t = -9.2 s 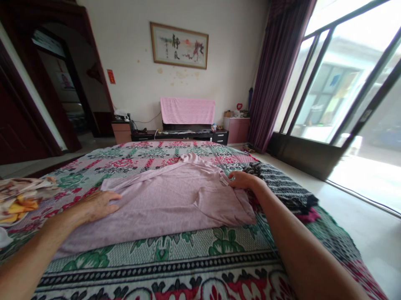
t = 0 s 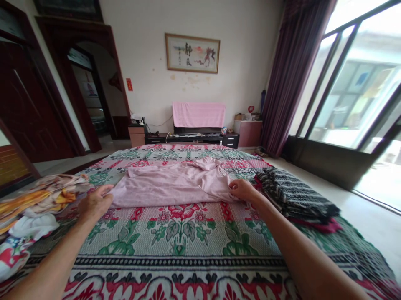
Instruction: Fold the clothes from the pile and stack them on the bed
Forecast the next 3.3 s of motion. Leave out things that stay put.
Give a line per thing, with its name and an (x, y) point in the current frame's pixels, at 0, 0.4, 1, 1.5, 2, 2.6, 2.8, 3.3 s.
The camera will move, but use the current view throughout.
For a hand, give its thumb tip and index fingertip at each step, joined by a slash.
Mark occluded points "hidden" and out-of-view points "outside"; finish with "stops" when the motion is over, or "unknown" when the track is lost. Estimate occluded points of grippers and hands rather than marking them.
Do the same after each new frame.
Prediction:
left hand: (111, 193)/(111, 187) (108, 193)/(111, 189) (113, 191)/(111, 193) (105, 192)/(109, 192) (100, 206)/(95, 212) (119, 205)/(123, 201) (124, 209)/(125, 209) (114, 211)/(115, 212)
right hand: (232, 192)/(229, 188) (235, 191)/(230, 187) (234, 190)/(231, 183) (239, 189)/(230, 183) (247, 205)/(240, 202) (228, 201)/(225, 200) (219, 205)/(217, 203) (215, 204)/(211, 206)

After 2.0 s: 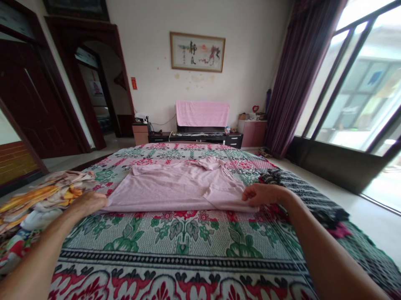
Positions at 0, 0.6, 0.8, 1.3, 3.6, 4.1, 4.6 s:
left hand: (105, 202)/(100, 208) (124, 203)/(127, 198) (128, 207)/(129, 207) (119, 208)/(120, 209) unknown
right hand: (251, 206)/(244, 203) (232, 202)/(229, 200) (223, 206)/(221, 203) (218, 205)/(214, 206) (242, 198)/(243, 201) (246, 214)/(254, 216) (252, 211)/(258, 212)

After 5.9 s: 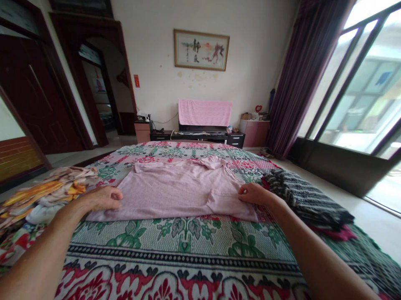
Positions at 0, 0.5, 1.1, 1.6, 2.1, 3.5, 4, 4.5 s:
light pink T-shirt: (180, 189) (180, 189) (180, 189) (180, 190) (180, 189) (179, 183) (179, 179) (177, 179)
left hand: (116, 206)/(118, 203) (108, 211)/(116, 209) (107, 209)/(114, 207) unknown
right hand: (241, 198)/(239, 197) (242, 198)/(240, 199) (243, 199)/(243, 201) (243, 198)/(242, 200) (243, 198)/(242, 199) (232, 172)/(229, 173) (231, 169)/(231, 170) unknown

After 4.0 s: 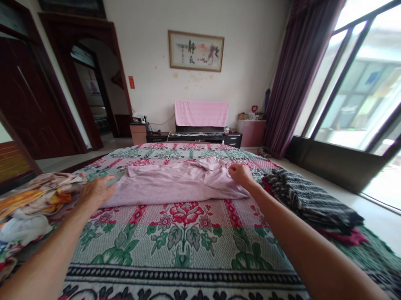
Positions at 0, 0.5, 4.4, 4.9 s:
left hand: (116, 185)/(112, 178) (114, 193)/(112, 192) unknown

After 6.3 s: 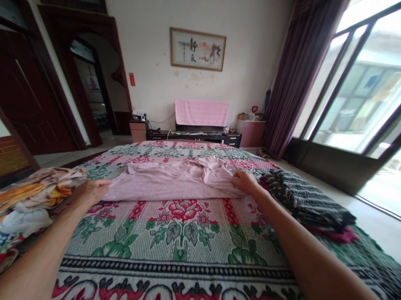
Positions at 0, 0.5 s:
left hand: (107, 186)/(109, 184) (108, 191)/(103, 195)
right hand: (234, 180)/(233, 178) (235, 183)/(240, 190)

